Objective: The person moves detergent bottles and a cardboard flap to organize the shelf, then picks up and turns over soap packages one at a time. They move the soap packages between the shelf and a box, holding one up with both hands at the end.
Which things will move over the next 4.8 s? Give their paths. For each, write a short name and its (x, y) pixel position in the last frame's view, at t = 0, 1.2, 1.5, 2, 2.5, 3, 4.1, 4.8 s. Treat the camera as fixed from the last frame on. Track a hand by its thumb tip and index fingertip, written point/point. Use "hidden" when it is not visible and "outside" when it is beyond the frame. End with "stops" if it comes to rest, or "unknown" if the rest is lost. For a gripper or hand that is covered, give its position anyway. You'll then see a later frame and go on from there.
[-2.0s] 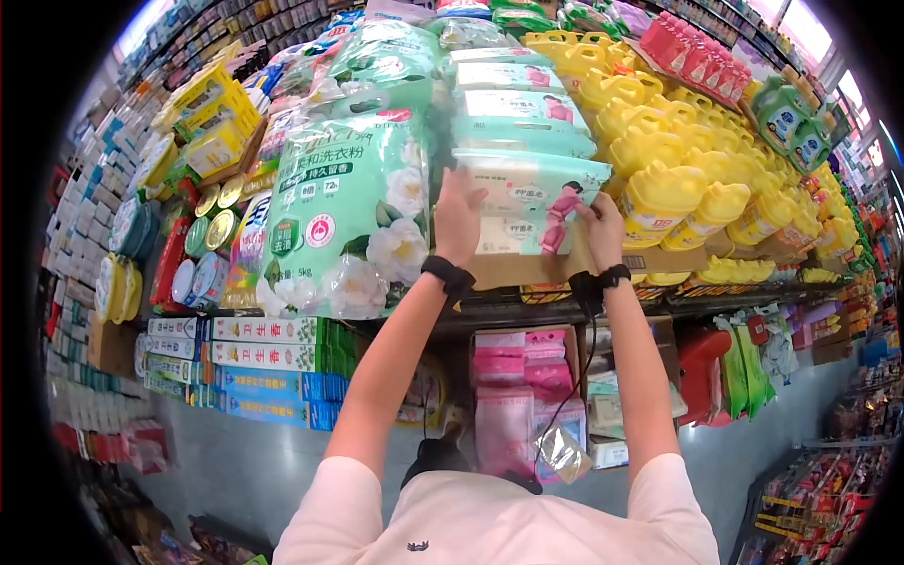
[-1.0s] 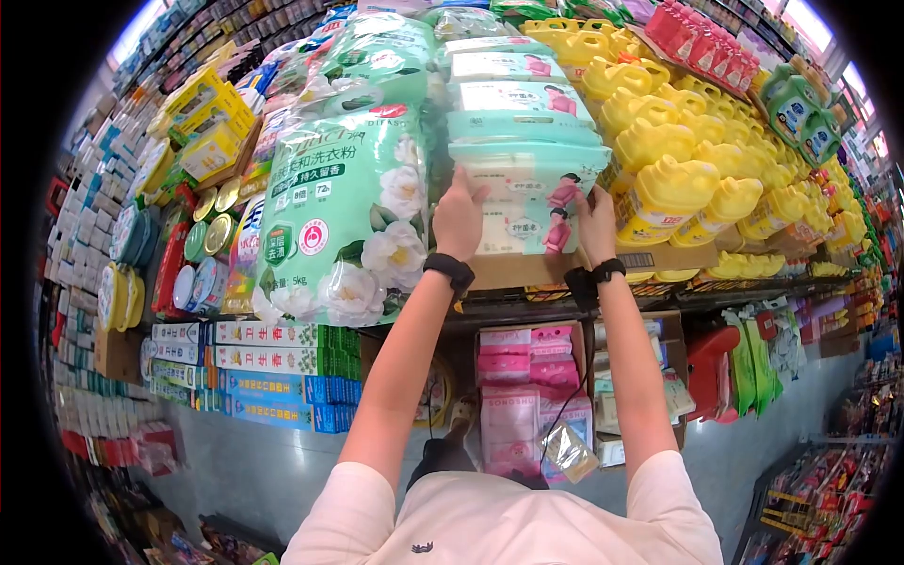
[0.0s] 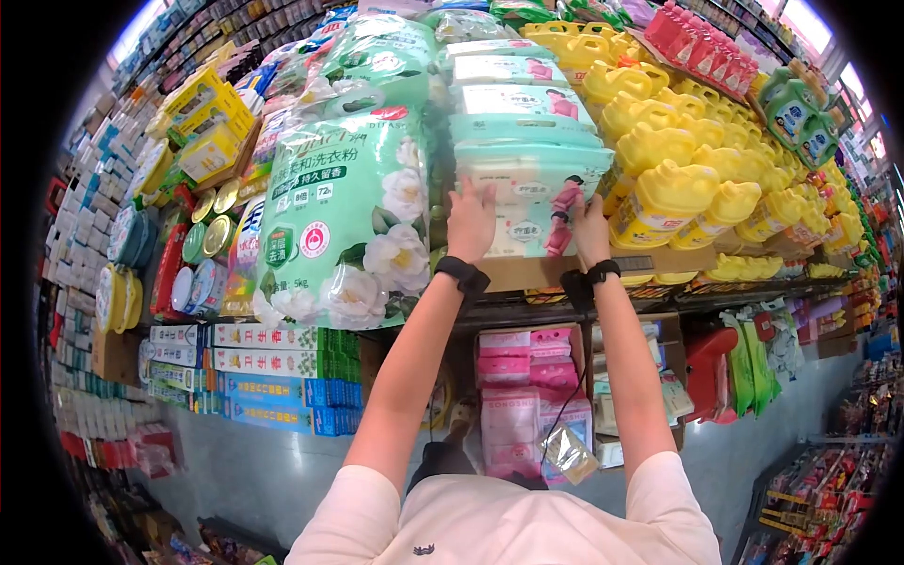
mint green soap package: hidden (628, 409) (628, 409) (636, 408) (630, 413) (669, 440) (666, 449) (696, 489)
left hand: (494, 188)/(461, 178) (558, 346)/(542, 302) (583, 402)/(582, 376) (613, 412)/(605, 414) (614, 410)/(609, 414) (637, 435)/(635, 414) (602, 415)/(631, 422) (627, 472)/(654, 439)
right hand: (576, 197)/(588, 194) (587, 330)/(595, 312) (597, 418)/(602, 409) (655, 420)/(661, 419) (648, 418)/(653, 420) (679, 475)/(688, 473) (680, 491)/(679, 467) (718, 536)/(722, 506)

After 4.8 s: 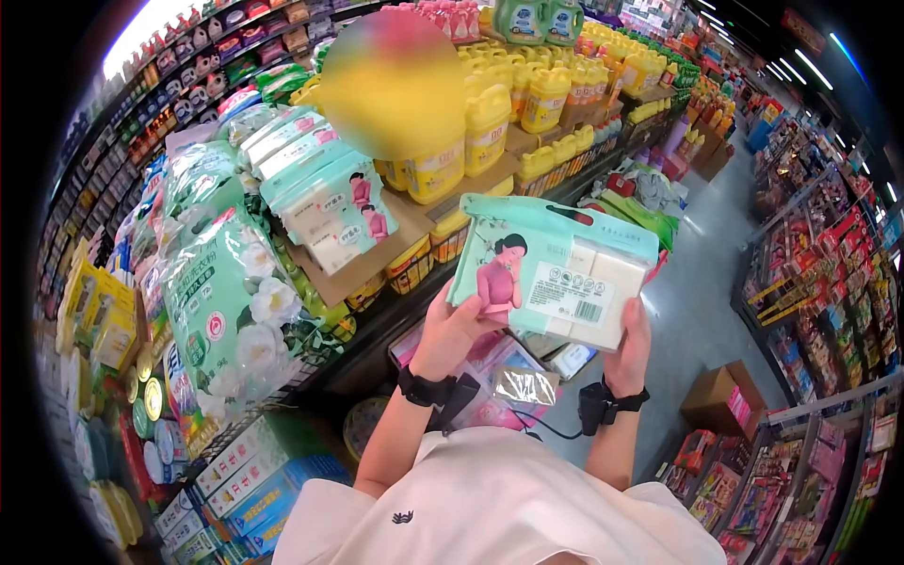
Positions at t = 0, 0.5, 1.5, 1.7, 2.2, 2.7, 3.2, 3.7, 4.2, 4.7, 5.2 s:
mint green soap package: (554, 274) (547, 275) (450, 299) (428, 307) (358, 241) stops
mint green soap package: hidden hidden hidden hidden hidden (542, 293) (542, 293) (542, 293) (542, 293) (562, 290) (562, 277)
left hand: (477, 298)/(483, 267) (466, 297)/(477, 271) (447, 359)/(435, 322) (380, 322)/(358, 306) (331, 260)/(308, 252) (334, 264)/(308, 254) (336, 263)/(308, 257) (414, 319)/(388, 295) (486, 378)/(475, 362) (544, 330)/(537, 326) (547, 313)/(545, 322)
right hand: (637, 300)/(617, 281) (635, 301)/(617, 278) (479, 322)/(486, 300) (470, 317)/(467, 294) (398, 226)/(397, 217) (393, 224)/(395, 206) (393, 223)/(399, 206) (486, 312)/(487, 301) (564, 391)/(565, 389) (566, 325)/(584, 323) (549, 330)/(558, 324)

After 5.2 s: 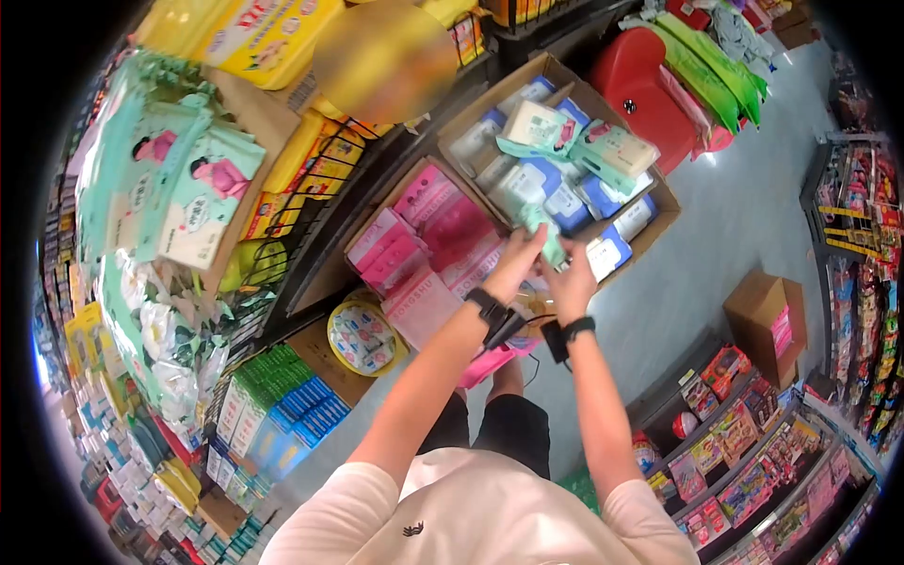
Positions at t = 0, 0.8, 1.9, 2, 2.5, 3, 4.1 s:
mint green soap package: (542, 234) hidden outside outside outside outside (168, 539)
left hand: (543, 231)/(543, 234) (225, 458)/(218, 412) (203, 478)/(196, 437) (202, 485)/(193, 445) (211, 480)/(200, 437) (210, 474)/(200, 433) (226, 424)/(203, 370)
right hand: (545, 258)/(564, 246) (384, 526)/(368, 427) (317, 540)/(305, 455) (318, 542)/(306, 458) (322, 547)/(308, 456) (325, 550)/(310, 455) (324, 440)/(323, 361)

